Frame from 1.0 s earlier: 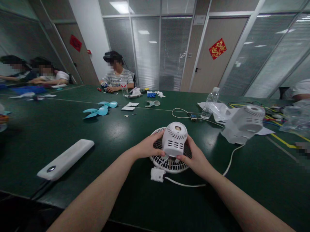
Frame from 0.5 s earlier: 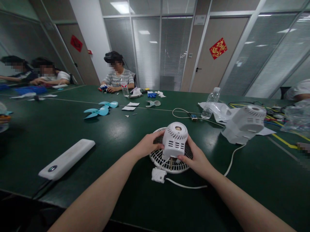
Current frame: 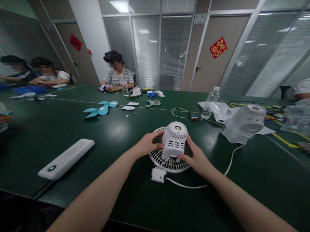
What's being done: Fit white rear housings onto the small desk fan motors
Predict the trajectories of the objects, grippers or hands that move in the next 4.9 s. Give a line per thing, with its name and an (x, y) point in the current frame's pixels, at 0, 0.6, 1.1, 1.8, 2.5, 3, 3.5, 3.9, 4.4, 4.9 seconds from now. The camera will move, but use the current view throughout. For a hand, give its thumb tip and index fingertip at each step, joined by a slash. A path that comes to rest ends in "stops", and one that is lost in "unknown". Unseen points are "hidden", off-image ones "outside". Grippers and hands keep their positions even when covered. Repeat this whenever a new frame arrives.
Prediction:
left hand: (161, 145)/(166, 131) (163, 148)/(168, 130) (166, 150)/(169, 130) (166, 149)/(169, 129) (166, 152)/(168, 130) (165, 153)/(167, 130) (165, 155)/(167, 131) (165, 156)/(167, 131) (167, 155)/(168, 130) (167, 153)/(169, 130)
right hand: (179, 154)/(186, 129) (179, 153)/(186, 129) (178, 155)/(184, 131) (179, 153)/(184, 131) (181, 154)/(184, 132) (181, 156)/(183, 134) stops

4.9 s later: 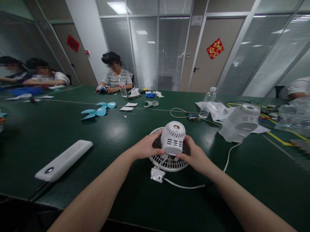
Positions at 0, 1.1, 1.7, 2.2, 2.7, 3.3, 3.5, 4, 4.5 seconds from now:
left hand: (165, 153)/(167, 130) (165, 152)/(167, 130) (166, 151)/(166, 131) (167, 154)/(166, 131) (164, 156)/(166, 132) (164, 158)/(165, 128) (168, 154)/(164, 123) (167, 154)/(165, 124) (150, 126)/(149, 119)
right hand: (178, 154)/(180, 134) (178, 152)/(180, 132) (178, 151)/(180, 132) (179, 155)/(180, 135) (178, 157)/(180, 137) (177, 155)/(183, 128) (178, 154)/(184, 128) (177, 156)/(183, 129) (184, 149)/(190, 127)

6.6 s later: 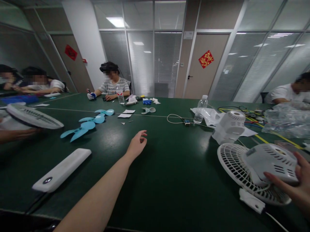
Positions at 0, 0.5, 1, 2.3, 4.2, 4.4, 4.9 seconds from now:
white desk fan with grille, motor and cord: (253, 175) (249, 177) (249, 177) (249, 177) (191, 166) (168, 163) (163, 159)
white vented rear housing: (270, 165) (253, 134) (240, 113) (179, 114) (168, 113) stops
stack of white rear housings: (229, 128) (229, 128) (230, 128) (176, 126) (164, 124) stops
left hand: (146, 139)/(146, 131) (146, 139)/(147, 131) (145, 140)/(146, 131) (146, 140)/(147, 131) (151, 142)/(153, 135) (154, 144)/(156, 137) (153, 140)/(153, 135)

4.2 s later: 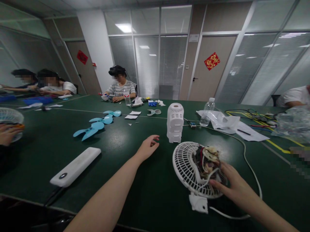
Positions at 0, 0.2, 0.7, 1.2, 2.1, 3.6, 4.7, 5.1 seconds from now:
white desk fan with grille, motor and cord: (200, 169) (177, 165) (171, 160) (172, 158) (172, 154) (171, 154) (173, 159) (173, 158)
white vented rear housing: (175, 116) (175, 116) (175, 116) (175, 116) (176, 112) (179, 110) (176, 144) (176, 144)
left hand: (158, 144)/(159, 136) (161, 145)/(163, 139) (159, 142)/(159, 137) (160, 142)/(160, 139) (157, 138)/(159, 136) (157, 138)/(159, 137) (167, 148)/(165, 133) (171, 161)/(166, 132)
right hand: (206, 177)/(205, 160) (186, 173)/(188, 154) (177, 168)/(181, 150) (191, 154)/(184, 142) (175, 116)/(186, 103) (180, 111)/(194, 98) (178, 154)/(185, 136) (181, 156)/(185, 137)

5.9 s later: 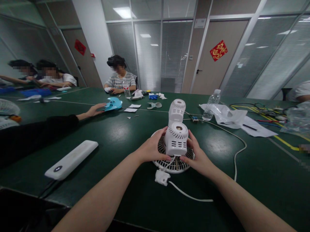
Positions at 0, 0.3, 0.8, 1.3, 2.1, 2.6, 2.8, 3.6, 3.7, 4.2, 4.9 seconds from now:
right hand: (180, 156)/(190, 130) (181, 158)/(188, 130) (183, 154)/(188, 130) (183, 156)/(187, 131) (181, 156)/(187, 131) (180, 156)/(184, 132) (183, 156)/(184, 133) (183, 154)/(181, 138) (183, 154)/(181, 138) (183, 155)/(184, 133) (181, 157)/(183, 136)

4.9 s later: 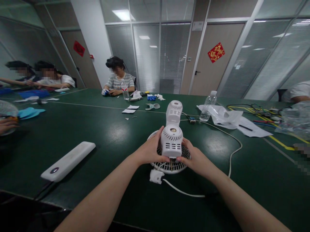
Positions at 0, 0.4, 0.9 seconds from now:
left hand: (169, 161)/(163, 125) (161, 137)/(159, 124) (168, 158)/(163, 125)
right hand: (177, 158)/(179, 136) (181, 149)/(184, 132) (176, 155)/(182, 133)

